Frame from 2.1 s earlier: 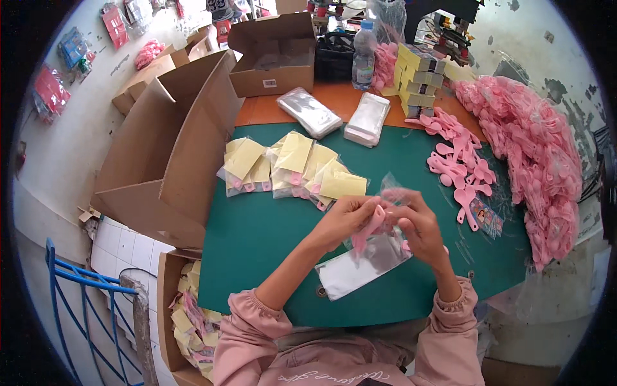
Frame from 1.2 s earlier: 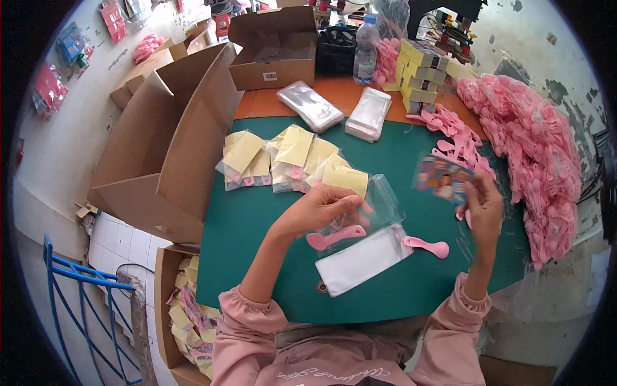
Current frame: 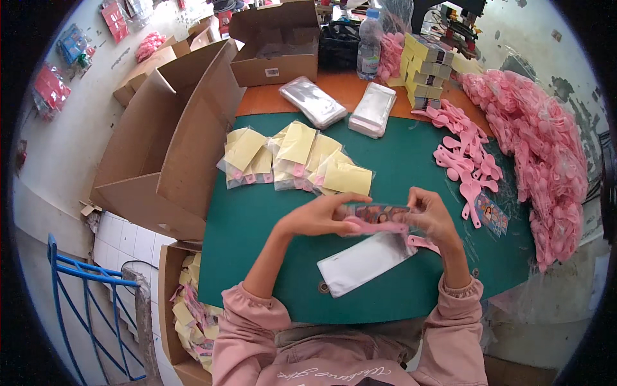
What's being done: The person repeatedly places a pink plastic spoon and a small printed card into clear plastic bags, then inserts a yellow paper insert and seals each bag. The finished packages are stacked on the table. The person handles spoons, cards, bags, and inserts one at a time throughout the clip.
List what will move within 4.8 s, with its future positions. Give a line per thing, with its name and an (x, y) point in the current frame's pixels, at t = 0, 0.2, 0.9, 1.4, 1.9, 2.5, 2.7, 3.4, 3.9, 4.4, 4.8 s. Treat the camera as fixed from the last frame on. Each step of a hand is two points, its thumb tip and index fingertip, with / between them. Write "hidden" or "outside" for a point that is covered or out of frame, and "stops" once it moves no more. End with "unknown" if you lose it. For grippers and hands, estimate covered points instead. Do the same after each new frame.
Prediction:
pink plastic spoon: (374, 227) (372, 216) hidden hidden (387, 208) (395, 211) (398, 212) (396, 220) (395, 219) (396, 218) (393, 183)
clear plastic bag: (383, 219) (380, 210) (383, 191) (384, 191) (383, 197) (386, 197) (389, 198) (389, 199) (389, 199) (387, 197) (383, 163)
printed card with yellow back: (378, 214) (381, 204) (385, 179) (385, 181) (383, 188) (387, 188) (392, 187) (391, 192) (389, 191) (387, 190) (380, 155)
left hand: (360, 230)/(368, 199) (354, 217)/(360, 189) (368, 212)/(369, 195) (366, 214)/(364, 195) (365, 218)/(362, 193) (371, 217)/(376, 211) (369, 219)/(373, 209) (376, 223)/(369, 219) (376, 221)/(372, 212) (377, 220)/(372, 195) (230, 136)/(225, 135)
right hand: (397, 218)/(405, 214) (398, 211)/(407, 211) (385, 226)/(386, 211) (372, 238)/(376, 228) (431, 230)/(435, 225) (397, 227)/(396, 215) (400, 225)/(403, 218) (401, 218)/(407, 217) (400, 218)/(407, 216) (403, 215)/(403, 200) (400, 179)/(404, 153)

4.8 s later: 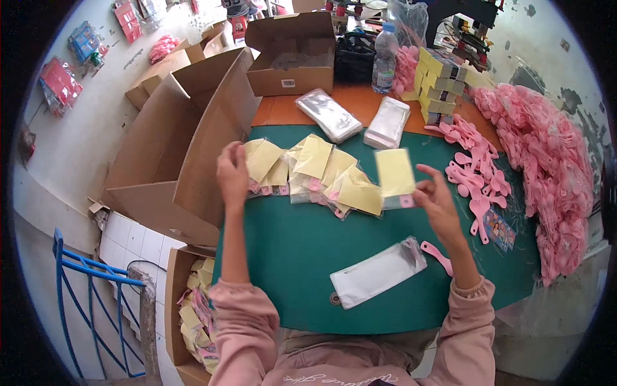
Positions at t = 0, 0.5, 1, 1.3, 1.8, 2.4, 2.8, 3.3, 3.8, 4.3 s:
bunch of yellow spoon packages: (310, 173) (316, 172) (315, 181) (290, 207) (259, 231) (175, 309) (201, 313) stops
pink plastic spoon: (438, 256) (438, 256) (438, 256) (438, 256) (438, 256) (438, 256) (438, 256) (440, 216) (435, 211) (424, 202)
clear plastic bag: hidden hidden hidden hidden hidden hidden hidden (382, 270) (377, 267) (371, 241)
left hand: (247, 146)/(241, 145) (291, 160)/(284, 143) (307, 181)/(303, 160) (279, 206)/(289, 197) (260, 239)/(266, 220) (174, 313)/(175, 302) (190, 334)/(182, 340) (376, 255)/(373, 237) (384, 242)/(384, 232) (385, 220)/(382, 212)
right hand: (413, 194)/(417, 170) (340, 196)/(355, 163) (333, 196)/(335, 162) (309, 224)/(302, 180) (298, 250)/(295, 193) (426, 252)/(418, 221) (444, 256)/(445, 229) (437, 205)/(436, 190) (448, 192)/(442, 188) (444, 198)/(444, 192)

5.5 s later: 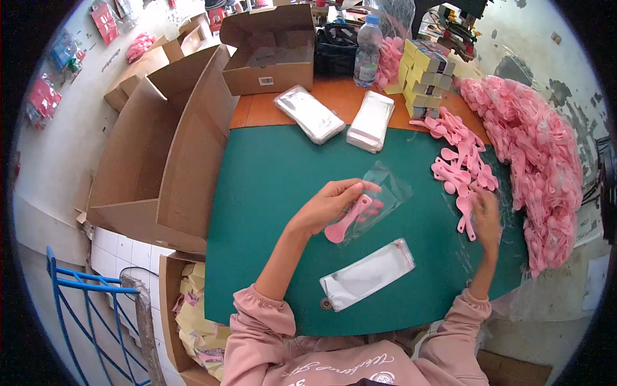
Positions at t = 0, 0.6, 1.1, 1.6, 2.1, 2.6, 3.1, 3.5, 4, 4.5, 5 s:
pink plastic spoon: (347, 219) (347, 225) (350, 229) (360, 244) (385, 214) (381, 216) (378, 218) (376, 217) (381, 214) (383, 222) (383, 221)
clear plastic bag: (369, 203) (370, 211) (370, 220) (377, 235) (393, 206) (370, 198) stops
printed card with yellow back: hidden (490, 225) (408, 211) (393, 227) (386, 202) (371, 189) (370, 192) (371, 190) (373, 189) (372, 197) (372, 196)
left hand: (363, 184)/(378, 191) (370, 194)/(377, 205) (375, 204)/(380, 211) (383, 226)/(384, 199) (350, 205)/(347, 184) (349, 220)/(348, 204) (358, 229)/(352, 206) (357, 227)/(358, 215) (356, 221)/(361, 217) (359, 231)/(357, 226) (358, 226)/(352, 219)
right hand: (475, 203)/(474, 194) (496, 227)/(501, 226) (429, 207)/(428, 203) (389, 232)/(396, 225) (401, 205)/(400, 200) (368, 245)/(370, 233) (364, 249)/(366, 244) (502, 177)/(501, 171) (383, 230)/(387, 216) (386, 227)/(387, 227) (386, 221)/(390, 216)

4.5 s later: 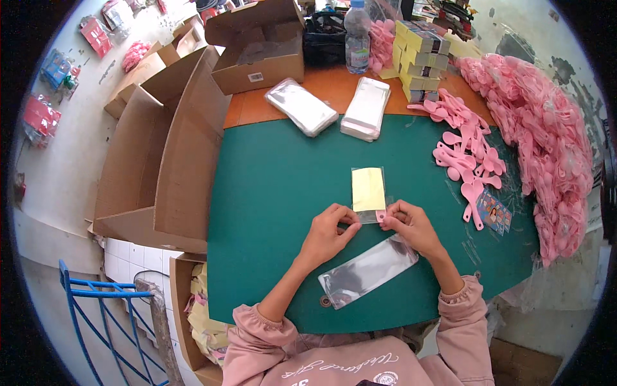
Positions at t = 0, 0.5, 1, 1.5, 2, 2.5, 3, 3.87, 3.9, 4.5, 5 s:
pink plastic spoon: (381, 214) (381, 213) (318, 205) (301, 205) stops
clear plastic bag: (368, 195) (368, 194) (311, 184) (294, 184) stops
printed card with yellow back: (367, 189) (367, 188) (309, 180) (293, 179) stops
pink plastic spoon: (473, 201) (473, 201) (473, 201) (476, 192) (418, 237) (423, 211) (412, 222) (344, 253) (347, 251) (344, 241) (349, 249)
clear plastic bag: hidden hidden (370, 268) (374, 267) (371, 267) (375, 253) (370, 252) (367, 229) (369, 229) (362, 224) (365, 236)
printed card with yellow back: hidden hidden hidden hidden (495, 225) (495, 225) (495, 225) (491, 211) (493, 210) (413, 200) (378, 231)
left hand: (357, 224)/(355, 219) (357, 219)/(350, 212) (306, 206)/(302, 188) (387, 248)/(387, 236) (379, 241)/(383, 233) (378, 235)/(381, 226) (379, 238)/(382, 221) (368, 213)/(382, 218) (368, 212)/(383, 217) (371, 201)/(380, 205) (381, 220)/(385, 198)
right hand: (385, 219)/(387, 218) (385, 213)/(390, 207) (474, 211)/(482, 201) (485, 203)/(485, 192) (439, 215)/(438, 204) (455, 204)/(455, 194) (445, 202)/(445, 194) (496, 204)/(499, 200) (497, 210)/(501, 208) (437, 187)/(440, 178) (384, 223)/(391, 211)

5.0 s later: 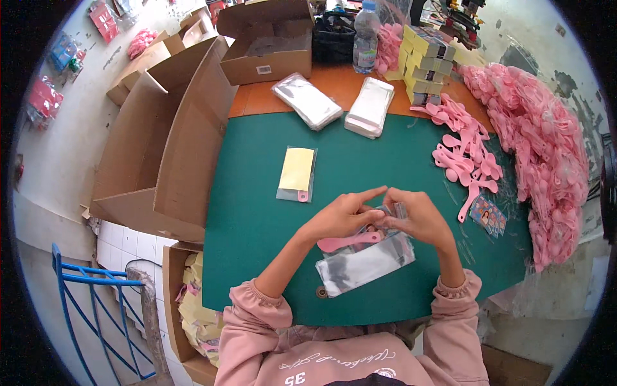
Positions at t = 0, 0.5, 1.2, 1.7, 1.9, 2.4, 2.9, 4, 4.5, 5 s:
pink plastic spoon: (349, 240) (367, 209) (375, 187) (373, 190) (371, 192) stops
clear plastic bag: (364, 230) (376, 205) (373, 174) (370, 182) (368, 187) (367, 183) (366, 178) (366, 176) (364, 178) (361, 176)
printed card with yellow back: (379, 222) (371, 202) (375, 163) (371, 173) (368, 178) (368, 172) (368, 166) (366, 164) (365, 169) (360, 168)
left hand: (380, 215)/(384, 194) (352, 210)/(359, 187) (353, 206)/(351, 182) (353, 202)/(351, 178) (355, 209)/(352, 181) (360, 206)/(346, 179) (356, 214)/(344, 173) (353, 202)/(355, 187) (349, 200)/(349, 191) (352, 201)/(354, 193)
right hand: (383, 217)/(390, 207) (395, 206)/(398, 207) (368, 217)/(369, 202) (362, 227)/(365, 219) (365, 232)/(368, 225) (436, 184)/(433, 171) (379, 198)/(383, 188) (378, 200)/(382, 193) stops

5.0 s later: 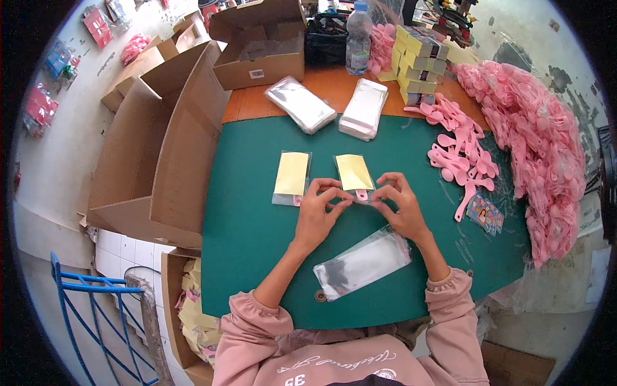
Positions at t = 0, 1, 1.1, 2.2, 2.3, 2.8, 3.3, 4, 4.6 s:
pink plastic spoon: (362, 193) (354, 198) (354, 201) (359, 200) (359, 202) (357, 203) (337, 197) (310, 194) (310, 194)
clear plastic bag: (355, 179) (356, 184) (354, 186) (354, 182) (353, 182) (352, 183) (334, 178) (298, 179) (298, 179)
printed card with yellow back: (354, 172) (357, 172) (355, 174) (353, 177) (352, 178) (351, 179) (333, 173) (294, 175) (294, 175)
pink plastic spoon: hidden hidden hidden hidden hidden hidden hidden (436, 175) (398, 193)
clear plastic bag: hidden hidden hidden hidden hidden (362, 263) (362, 263) (367, 255) (360, 246)
left hand: (347, 204)/(348, 196) (356, 214)/(357, 208) (358, 218)/(359, 217) (350, 209)/(345, 207) (350, 209)/(343, 208) (345, 203)/(336, 204) (325, 197)/(321, 175) (374, 233)/(376, 216) (366, 218)/(363, 204)
right hand: (376, 204)/(377, 197) (369, 196)/(371, 188) (369, 197)/(370, 188) (374, 200)/(373, 200) (372, 199)/(372, 200) (372, 194)/(376, 195) (391, 188)/(387, 177) (442, 168)/(443, 162) (416, 180)/(418, 176)

